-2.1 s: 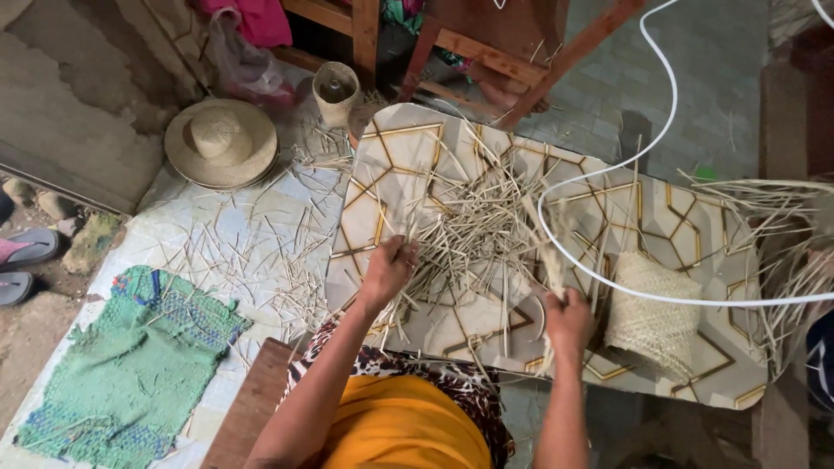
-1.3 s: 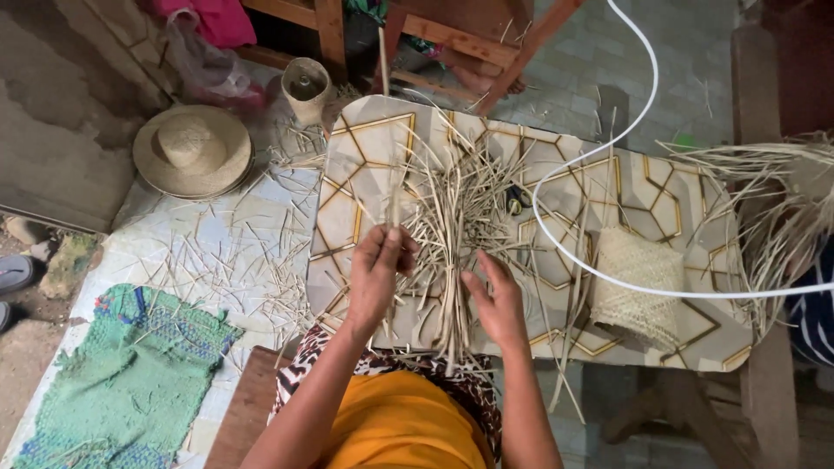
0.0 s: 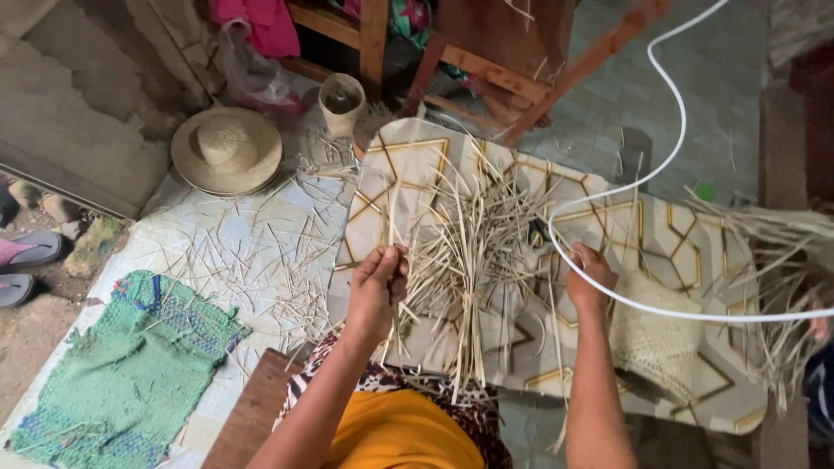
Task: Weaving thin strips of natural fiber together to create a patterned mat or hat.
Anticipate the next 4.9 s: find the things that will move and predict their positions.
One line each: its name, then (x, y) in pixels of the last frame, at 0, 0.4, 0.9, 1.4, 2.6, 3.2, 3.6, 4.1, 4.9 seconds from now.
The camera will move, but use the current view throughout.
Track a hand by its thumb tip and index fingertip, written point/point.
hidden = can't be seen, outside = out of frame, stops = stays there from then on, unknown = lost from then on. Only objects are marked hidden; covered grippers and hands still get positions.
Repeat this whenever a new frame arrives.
pale flat fiber strips: (392, 241) (395, 237) (412, 255) (466, 292) (425, 279) (418, 281) (419, 283) (437, 286) (425, 291)
single thin fiber strip: hidden (567, 231) (628, 249) (473, 304) (432, 340) (423, 342) (424, 344) (435, 341) (447, 323)
left hand: (391, 248)/(403, 252) (393, 258)/(405, 263) (409, 267)/(422, 270) (464, 297)/(474, 304) (418, 259)/(433, 259) (412, 254)/(426, 255) (414, 255)/(428, 256) (433, 257)/(447, 258) (397, 251)/(411, 250)
right hand: (576, 254)/(575, 245) (564, 257)/(566, 255) (620, 284)/(622, 282) (480, 319)/(472, 307) (437, 369)/(428, 375) (430, 381)/(423, 389) (430, 382)/(422, 391) (455, 332)/(446, 318) (472, 356)/(463, 351)

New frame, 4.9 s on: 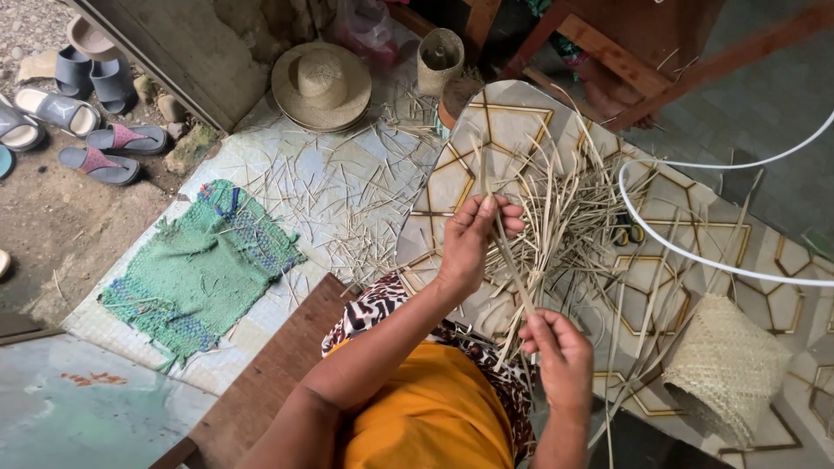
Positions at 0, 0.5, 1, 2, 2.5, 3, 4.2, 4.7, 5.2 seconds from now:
heap of loose fiber offcuts: (564, 221) (564, 221) (564, 221) (564, 221) (574, 220) (593, 224) (626, 193) (616, 233) (603, 242)
pale flat fiber strips: (506, 250) (477, 265) (403, 260) (482, 207) (506, 238) (536, 248) (482, 185) (470, 181) (491, 200)
left hand: (491, 201)/(507, 204) (550, 330)/(537, 317) (466, 251)/(483, 260) (478, 227)/(474, 243) (487, 253)/(484, 273) (516, 260)/(508, 280) (460, 201)/(476, 212) (451, 194)/(465, 206) (471, 210)/(485, 216)
right hand: (535, 327)/(526, 320) (549, 328)/(553, 320) (573, 298)/(586, 289) (599, 297)/(641, 278) (507, 278)/(532, 204) (524, 252)/(528, 241) (654, 206)/(661, 207) (662, 225)/(695, 214) (575, 327)/(572, 326)

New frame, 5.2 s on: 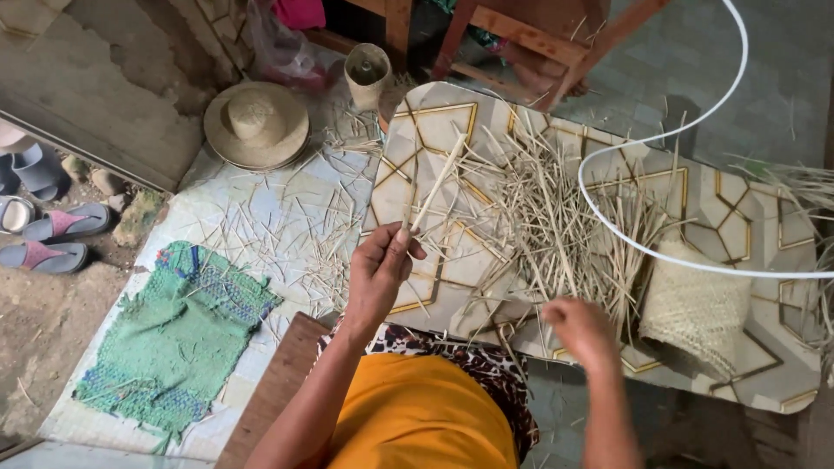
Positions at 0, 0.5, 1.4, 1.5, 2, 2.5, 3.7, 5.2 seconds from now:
pale flat fiber strips: (420, 215) (430, 225) (444, 320) (447, 332) (432, 386) (440, 320) (481, 275) (469, 309)
left hand: (402, 230)/(419, 232) (415, 241)/(430, 242) (440, 332)/(439, 327) (436, 337)/(430, 339) (419, 406)/(388, 422) (436, 340)/(436, 360) (480, 294)/(480, 310) (496, 298)/(494, 316)
right hand: (543, 311)/(541, 309) (531, 317)/(542, 321) (462, 338)/(450, 330) (463, 340)/(455, 339) (563, 307)/(555, 294) (607, 330)/(604, 308) (507, 301)/(518, 269) (507, 279)/(499, 275)

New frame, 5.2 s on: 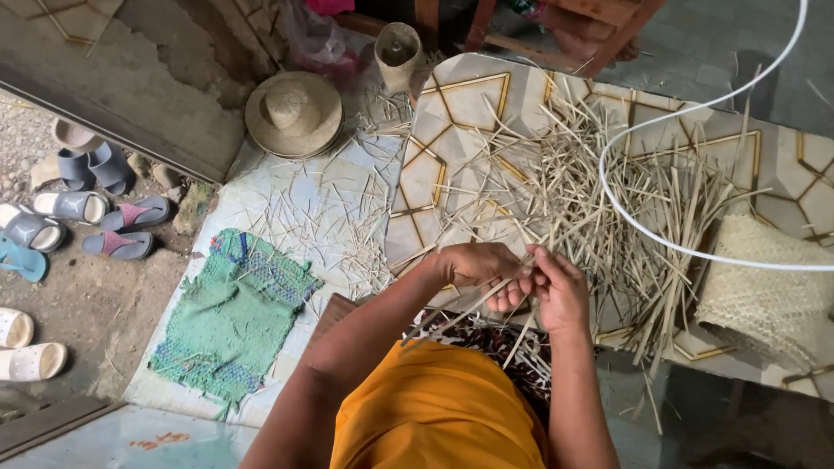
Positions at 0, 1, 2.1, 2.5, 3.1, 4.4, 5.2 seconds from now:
pale flat fiber strips: (502, 283) (514, 269) (494, 254) (498, 203) (365, 155) (525, 244) (529, 249)
single thin fiber strip: (524, 328) (579, 271) (580, 303) (606, 292) (643, 342) (532, 294) (528, 269)
left hand: (530, 271)/(528, 290) (545, 254)/(544, 256) (511, 244)/(510, 245) (490, 217)/(493, 218) (372, 162)/(383, 157) (517, 250)/(526, 242) (520, 251)/(521, 248)
right hand: (542, 251)/(534, 248) (594, 221)/(583, 217) (624, 253)/(605, 244) (632, 265)/(619, 256) (696, 307)/(690, 300) (565, 243)/(554, 243) (528, 257)/(532, 253)

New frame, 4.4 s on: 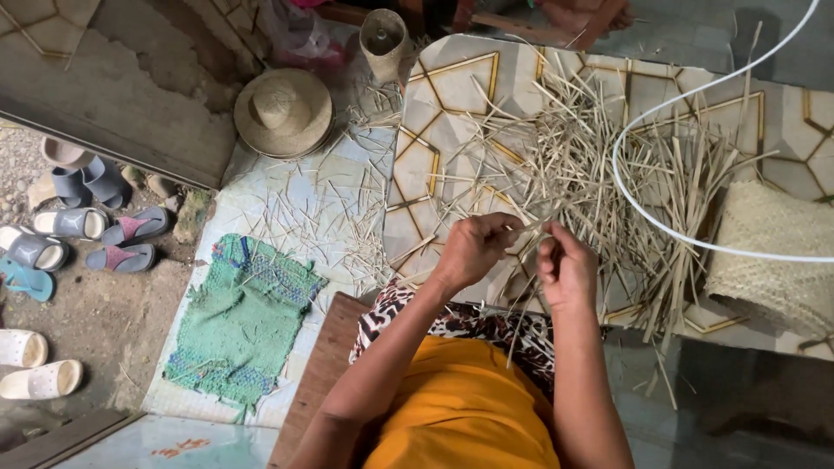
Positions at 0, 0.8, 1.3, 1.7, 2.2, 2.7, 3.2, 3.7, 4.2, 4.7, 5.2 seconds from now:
pale flat fiber strips: (521, 231) (525, 234) (476, 190) (449, 178) (476, 192) (480, 197) (517, 215) (530, 233) (483, 194) (478, 189) (485, 145)
single thin fiber strip: (532, 280) (525, 255) (520, 243) (493, 230) (518, 252) (512, 252) (538, 266) (526, 259) (502, 232) (502, 230) (474, 195)
single narrow fiber strip: hidden hidden hidden hidden (581, 231) (595, 235) (585, 233) (529, 257) (538, 274) (563, 290) (640, 268)
left hand: (514, 237)/(522, 228) (517, 238)/(517, 235) (470, 197)/(469, 204) (446, 187)/(445, 196) (468, 199)/(466, 206) (473, 203)/(474, 210) (504, 221)/(505, 228) (521, 237)/(521, 245) (465, 207)/(475, 206) (464, 203)/(471, 204) (475, 160)/(482, 158)
right hand: (562, 226)/(551, 227) (524, 244)/(529, 239) (562, 283)/(561, 283) (632, 291)/(629, 284) (590, 232)/(585, 237) (618, 263)/(621, 258) (599, 264)/(613, 247) (535, 261)/(531, 258) (572, 308)/(563, 304) (594, 324)/(582, 320) (634, 304)/(626, 293)

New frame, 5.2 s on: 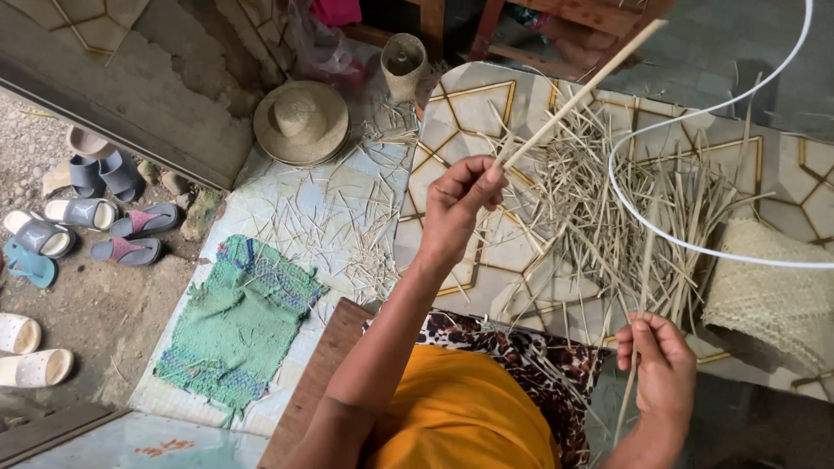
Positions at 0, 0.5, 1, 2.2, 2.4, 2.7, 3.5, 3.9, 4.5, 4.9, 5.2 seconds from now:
woven straw basket: (774, 293) (774, 293) (774, 293) (774, 293) (774, 293) (803, 292) (718, 277) (727, 275) (701, 260) outside (786, 297)
pale flat fiber strips: (506, 163) (493, 207) (504, 219) stops
single narrow fiber strip: (644, 293) (641, 305) (578, 333) (464, 203) (460, 202) (454, 200) (437, 194) (449, 183) (447, 183) (445, 188) (471, 210)
left hand: (496, 176)/(502, 175) (487, 218)/(493, 223) (562, 314)/(594, 300) (476, 228)/(482, 226) (445, 213)/(460, 215) (441, 212)/(446, 211) (429, 205)/(417, 231) (433, 206)/(419, 232) (434, 206)/(422, 229) (435, 211)/(437, 214) (459, 235)/(465, 232)
right hand: (636, 327)/(629, 317) (632, 324)/(626, 315) (567, 316)/(554, 316) (658, 338)/(643, 336) (790, 361)/(769, 358) (815, 343)/(813, 350) (788, 350)/(805, 341) (775, 337)/(774, 318) (696, 310)/(676, 299) outside (718, 326)/(719, 318)

